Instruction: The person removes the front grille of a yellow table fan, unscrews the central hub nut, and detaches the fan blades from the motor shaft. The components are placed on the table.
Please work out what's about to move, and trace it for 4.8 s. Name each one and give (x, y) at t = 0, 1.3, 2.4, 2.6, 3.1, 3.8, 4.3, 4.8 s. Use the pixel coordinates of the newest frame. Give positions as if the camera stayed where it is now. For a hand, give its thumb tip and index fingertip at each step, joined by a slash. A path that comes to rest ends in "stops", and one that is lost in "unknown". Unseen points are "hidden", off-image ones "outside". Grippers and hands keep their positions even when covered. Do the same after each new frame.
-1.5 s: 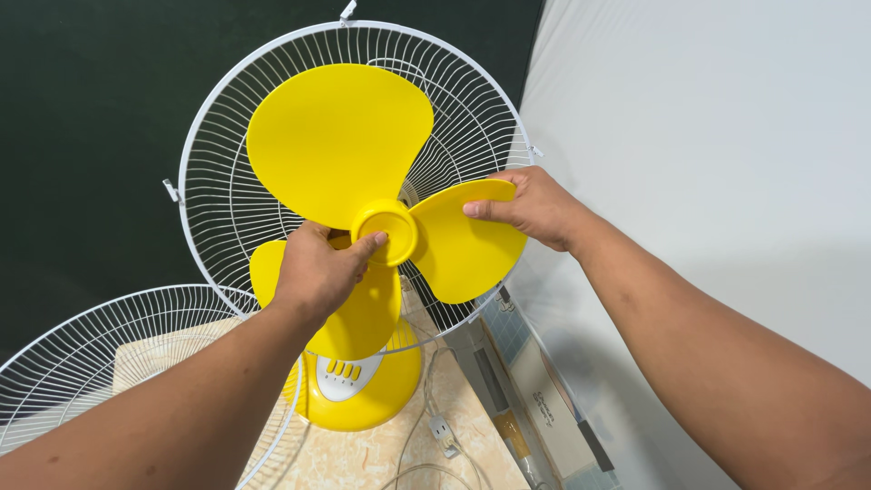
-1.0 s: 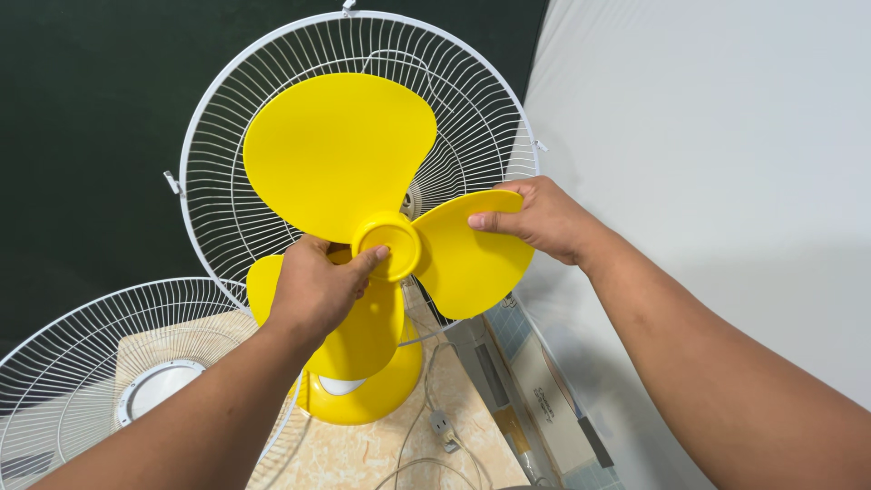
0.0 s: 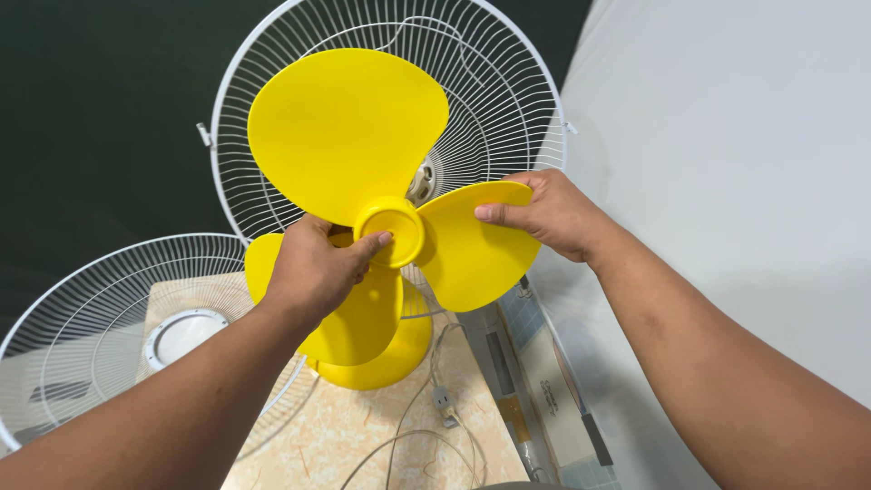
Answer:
yellow three-blade fan propeller: (389, 233) (299, 334) (217, 433) (213, 438) (215, 452) (185, 485) outside outside
left hand: (386, 239)/(370, 227) (296, 345)/(276, 336) (210, 446)/(186, 440) (204, 453)/(181, 450) (208, 463)/(185, 467) outside outside outside
right hand: (479, 213)/(477, 203) (394, 288)/(391, 279) (318, 354)/(315, 345) (313, 360)/(313, 350) (311, 371)/(312, 359) (283, 394)/(282, 381) (271, 411)/(272, 397) (266, 432)/(267, 418)

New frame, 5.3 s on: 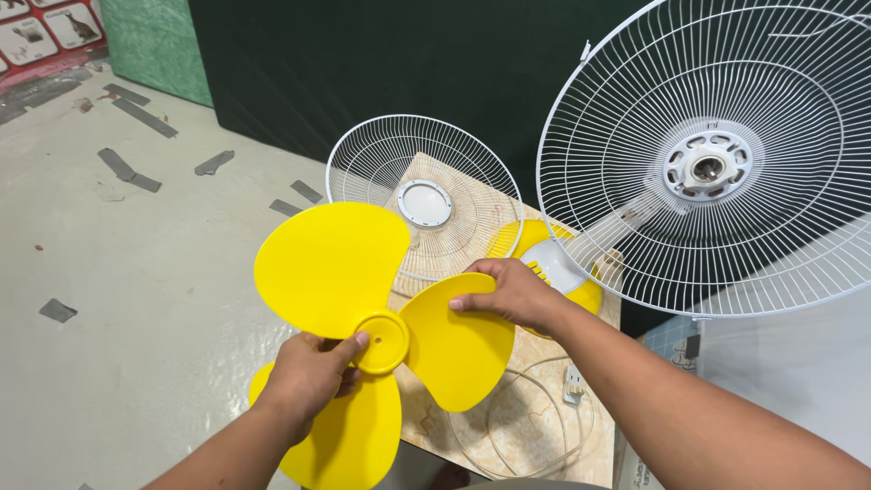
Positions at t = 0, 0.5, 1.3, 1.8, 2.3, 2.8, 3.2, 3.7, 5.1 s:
yellow three-blade fan propeller: (378, 340) (363, 361) (363, 369) (360, 369) (370, 368) (369, 372) (372, 369) (373, 363) (368, 359)
left hand: (364, 339)/(360, 352) (349, 361)/(346, 373) (354, 371)/(344, 376) (354, 371)/(347, 375) (369, 372)/(361, 379) (371, 377)/(362, 390) (373, 372)/(364, 386) (378, 365)/(367, 372) (306, 392)/(284, 394)
right hand: (455, 307)/(459, 292) (474, 313)/(472, 304) (470, 316)/(465, 306) (493, 336)/(489, 329) (493, 349)/(488, 342) (484, 348)/(479, 341) (482, 348)/(477, 342) (476, 347)/(471, 343) (470, 346)/(472, 328)

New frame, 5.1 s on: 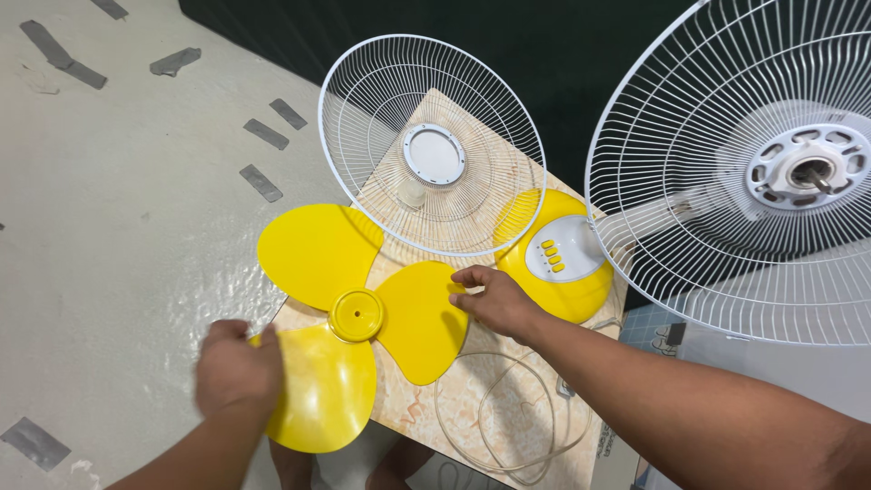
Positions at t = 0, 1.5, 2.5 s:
left hand: (269, 331)/(242, 331) (266, 364)/(252, 349) (262, 326)/(247, 311)
right hand: (454, 300)/(456, 281) (459, 331)/(457, 319) (484, 330)/(481, 319)

